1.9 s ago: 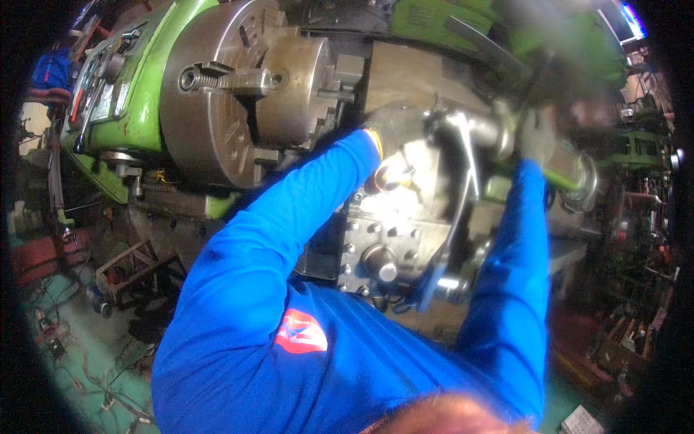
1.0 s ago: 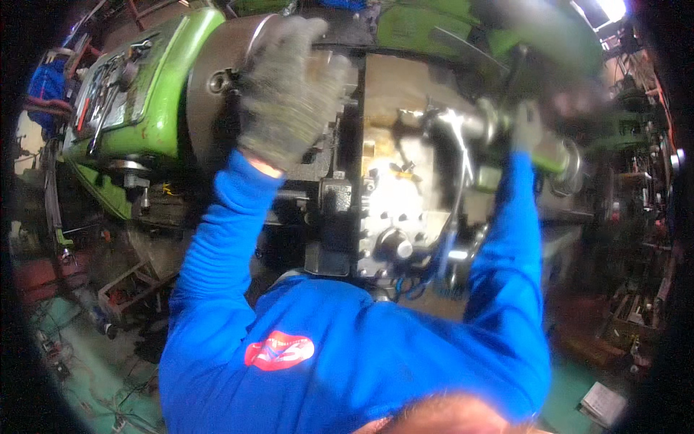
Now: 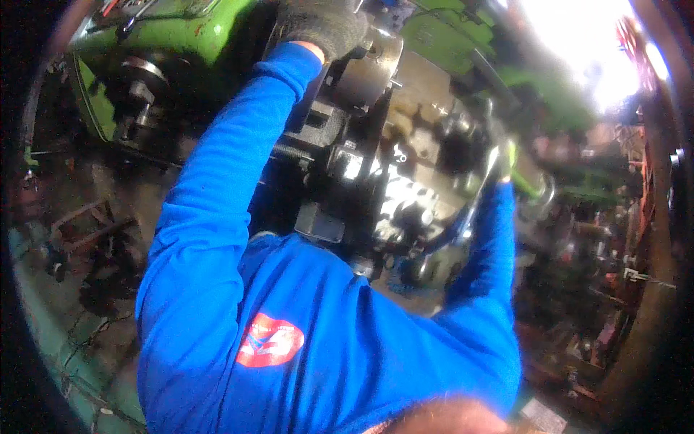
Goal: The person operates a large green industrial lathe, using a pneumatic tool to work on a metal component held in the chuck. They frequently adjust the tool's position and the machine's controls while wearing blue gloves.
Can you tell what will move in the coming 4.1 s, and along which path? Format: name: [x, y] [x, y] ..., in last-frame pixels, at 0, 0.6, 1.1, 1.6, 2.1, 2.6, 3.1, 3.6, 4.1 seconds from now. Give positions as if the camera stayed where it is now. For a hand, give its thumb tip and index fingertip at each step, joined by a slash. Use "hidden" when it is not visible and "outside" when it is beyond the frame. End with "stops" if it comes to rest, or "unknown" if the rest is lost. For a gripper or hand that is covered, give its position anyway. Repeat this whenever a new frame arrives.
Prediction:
right hand: [477, 128]/[480, 119] [458, 113]/[455, 102] [460, 117]/[458, 107] [457, 114]/[455, 110] [453, 112]/[457, 106] [455, 111]/[460, 105] [479, 114]/[479, 107] [477, 119]/[473, 107] [468, 127]/[467, 108]

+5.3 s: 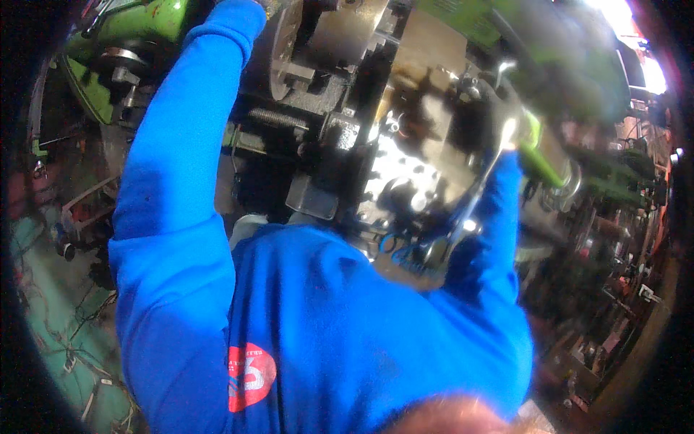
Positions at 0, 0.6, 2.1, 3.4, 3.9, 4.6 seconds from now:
left hand: outside outside outside [220, 231]/[217, 229] [317, 265]/[319, 252] [433, 300]/[435, 292]
right hand: [480, 90]/[481, 76] [478, 76]/[469, 74] [494, 177]/[497, 176] [375, 268]/[379, 264] [392, 298]/[395, 292] [401, 313]/[405, 307]

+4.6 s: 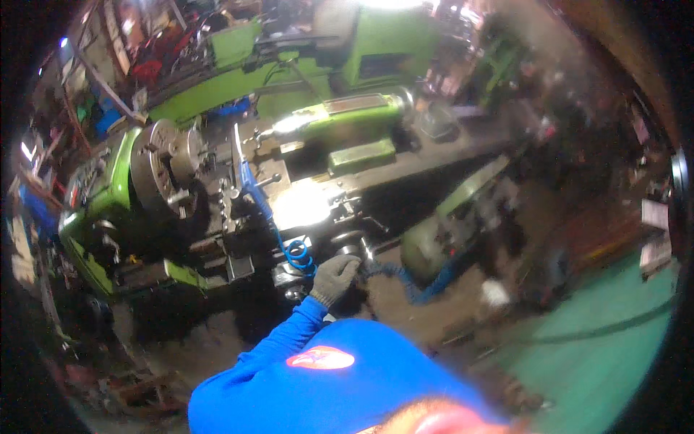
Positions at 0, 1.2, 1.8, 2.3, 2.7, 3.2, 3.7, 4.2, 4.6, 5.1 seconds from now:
slim steel rod: hidden hidden hidden hidden hidden hidden hidden hidden [361, 145] [338, 161]
left hand: [356, 264]/[356, 260] [322, 184]/[324, 183] [284, 160]/[285, 161] [256, 158]/[262, 155] [247, 147]/[255, 145] [248, 146]/[255, 145] [297, 150]/[296, 148] [344, 133]/[347, 137] [358, 148]/[359, 151] [302, 150]/[314, 158]
right hand: [412, 325]/[415, 318] [363, 164]/[361, 156] [347, 94]/[353, 89] [355, 94]/[359, 93] [357, 94]/[362, 93] [357, 94]/[362, 93] [356, 93]/[362, 92] [353, 93]/[358, 93] [354, 99]/[353, 94] [324, 172]/[317, 170]

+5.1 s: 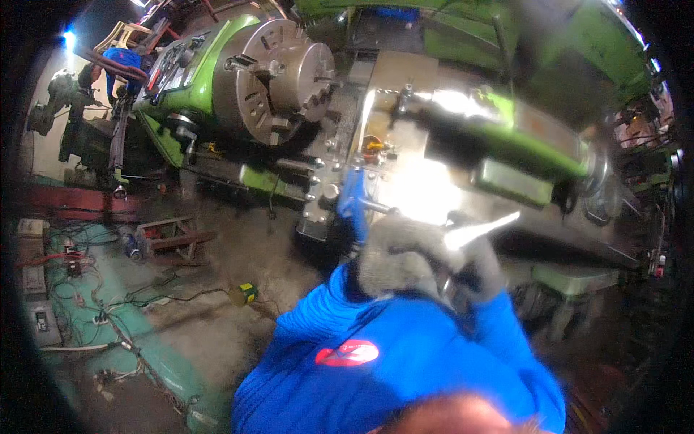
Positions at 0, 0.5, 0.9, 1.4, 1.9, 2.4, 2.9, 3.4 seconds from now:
slim steel rod: [484, 228] [446, 170] [430, 137] hidden hidden hidden hidden hidden
left hand: [434, 277]/[450, 263] [316, 164]/[310, 152] [321, 180]/[309, 162] [319, 178]/[307, 165] [319, 182]/[303, 169] stops
right hand: [458, 233]/[452, 213] [460, 166]/[448, 165] [403, 147]/[399, 154] [392, 124]/[391, 124] [391, 124]/[392, 126] [389, 123]/[392, 126] [391, 125]/[395, 127] [388, 124]/[389, 123]

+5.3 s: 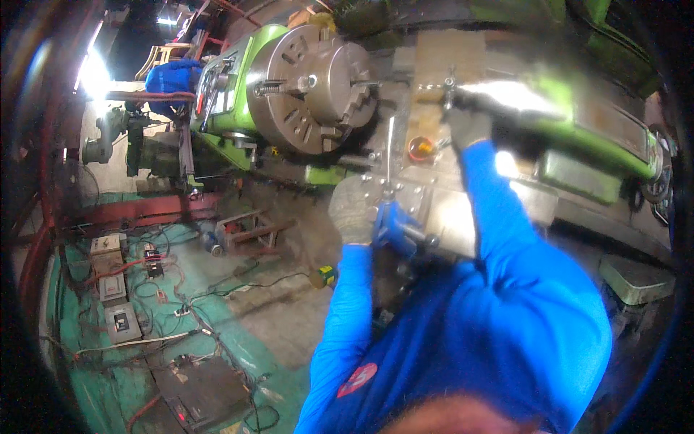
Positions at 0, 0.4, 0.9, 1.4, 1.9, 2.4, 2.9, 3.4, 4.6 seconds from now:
slim steel rod: hidden [432, 73] [447, 60] hidden hidden hidden hidden hidden hidden
left hand: [376, 196]/[361, 178] [376, 189]/[366, 178] [375, 190]/[362, 175] [378, 182]/[364, 177] [378, 186]/[365, 177] stops

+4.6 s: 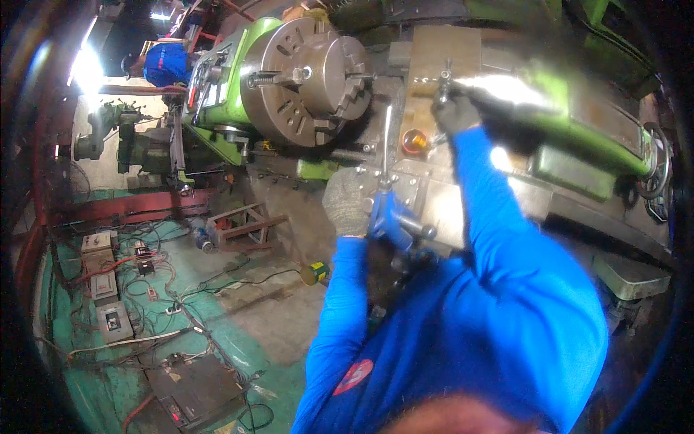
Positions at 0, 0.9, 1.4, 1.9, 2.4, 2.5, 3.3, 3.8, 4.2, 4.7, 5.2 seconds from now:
slim steel rod: hidden [434, 58] [452, 58] hidden hidden hidden hidden hidden hidden hidden hidden
right hand: [438, 98]/[432, 95] [433, 110]/[432, 104] [433, 98]/[444, 99] [439, 107]/[443, 106] [435, 109]/[441, 111] [432, 105]/[440, 108] [428, 100]/[439, 109] [427, 100]/[437, 112] [427, 102]/[435, 110] [424, 101]/[434, 105] [435, 109]/[442, 113]

